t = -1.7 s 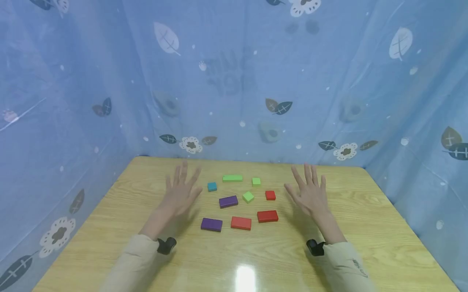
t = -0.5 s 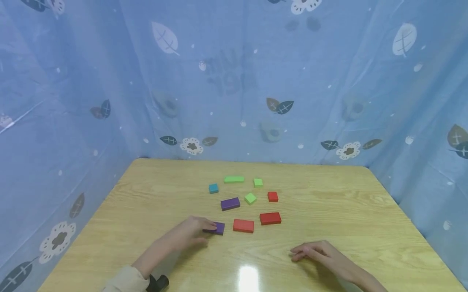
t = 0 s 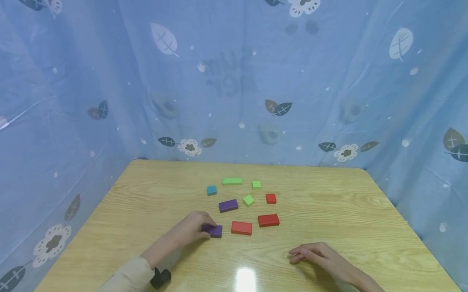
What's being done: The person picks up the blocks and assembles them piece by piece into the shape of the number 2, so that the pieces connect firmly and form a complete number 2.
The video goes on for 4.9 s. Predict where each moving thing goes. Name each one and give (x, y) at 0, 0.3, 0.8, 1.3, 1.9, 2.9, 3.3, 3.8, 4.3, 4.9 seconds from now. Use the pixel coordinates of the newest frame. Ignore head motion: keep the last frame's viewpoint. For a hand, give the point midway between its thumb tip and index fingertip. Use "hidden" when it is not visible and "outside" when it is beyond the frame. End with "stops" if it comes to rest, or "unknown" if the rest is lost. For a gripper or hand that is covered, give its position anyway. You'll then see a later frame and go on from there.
purple rectangular block: (212, 231) (209, 231) (208, 242) (223, 252) (244, 262) stops
red rectangular block: (241, 228) (241, 228) (241, 228) (241, 228) (241, 228) (241, 228) (241, 228) (242, 228) (255, 229) (278, 256)
left hand: (214, 233) (210, 233) (210, 243) (226, 254) (247, 263) stops
right hand: (298, 255) (298, 254) (297, 252) (297, 253) (297, 253) (263, 212) (247, 224) (244, 231) (258, 232) (279, 259)

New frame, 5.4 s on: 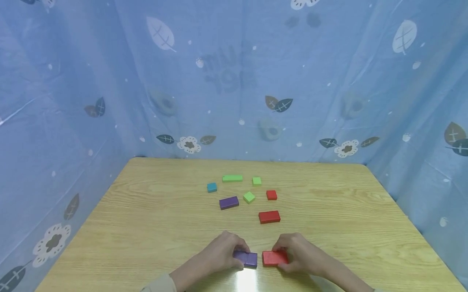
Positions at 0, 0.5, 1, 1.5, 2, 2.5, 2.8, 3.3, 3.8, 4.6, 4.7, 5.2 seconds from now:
red rectangular block: (269, 217) (269, 217) (269, 217) (269, 217) (269, 217) (269, 217) (269, 217) (271, 217) (265, 207) (247, 222) (246, 224) (242, 234)
left hand: (248, 263) (248, 264) (248, 263) (246, 259) (247, 263) (268, 208) (273, 214) (275, 218) (268, 207) (251, 223) (250, 224) (245, 235)
right hand: (276, 262) (269, 260) (262, 259) (256, 262) stops

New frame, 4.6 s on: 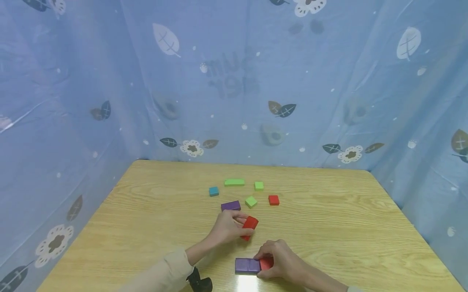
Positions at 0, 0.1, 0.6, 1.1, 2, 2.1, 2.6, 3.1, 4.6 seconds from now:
red rectangular block: (249, 227) (248, 229) (243, 239) (244, 244) stops
left hand: (253, 227) (252, 229) (247, 240) (248, 246) (252, 245) (252, 245) (248, 244) (246, 264) (245, 263)
right hand: (256, 271) (256, 271) (256, 271) (256, 271) (256, 270) (256, 270) (256, 270) (256, 270) (237, 188)

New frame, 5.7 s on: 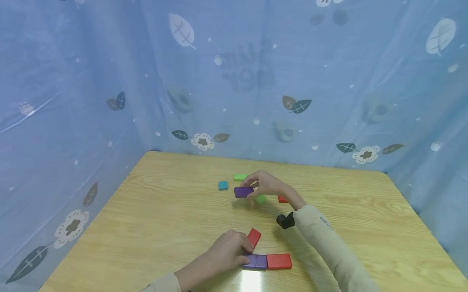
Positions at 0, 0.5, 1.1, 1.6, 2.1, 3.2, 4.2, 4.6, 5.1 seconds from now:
purple rectangular block: (244, 192) (251, 204) (260, 216) (266, 214) (264, 217) (265, 224) stops
right hand: (245, 194) (253, 207) (263, 219) (268, 217) (266, 219) (267, 228) (290, 199) (292, 190) (285, 196)

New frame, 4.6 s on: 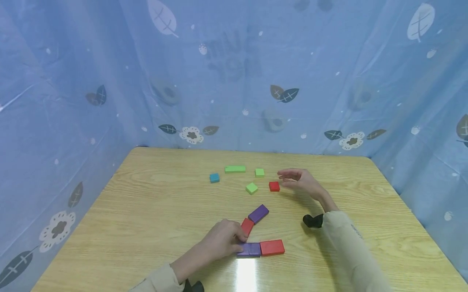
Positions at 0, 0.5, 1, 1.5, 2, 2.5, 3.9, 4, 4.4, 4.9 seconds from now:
small red square block: (274, 187) (274, 187) (275, 180) (273, 182) (271, 194) (269, 200) stops
right hand: (282, 180) (275, 186) (277, 181) (276, 183) (273, 195) (271, 202) (270, 204) (270, 204) (277, 190) (272, 177)

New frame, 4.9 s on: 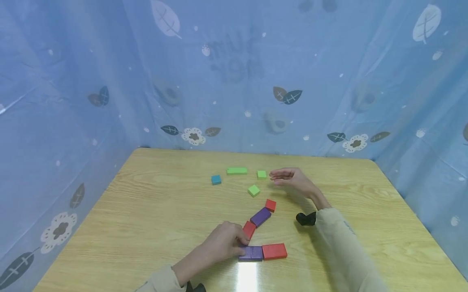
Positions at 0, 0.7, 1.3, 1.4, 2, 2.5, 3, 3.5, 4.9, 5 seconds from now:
small green square block: (254, 191) (254, 191) (253, 190) (255, 189) (262, 182) (265, 189) (268, 196) stops
right hand: (274, 179) (257, 186) (254, 192) (255, 190) (263, 183) (266, 191) (272, 199) (274, 195) (273, 177) (272, 172)

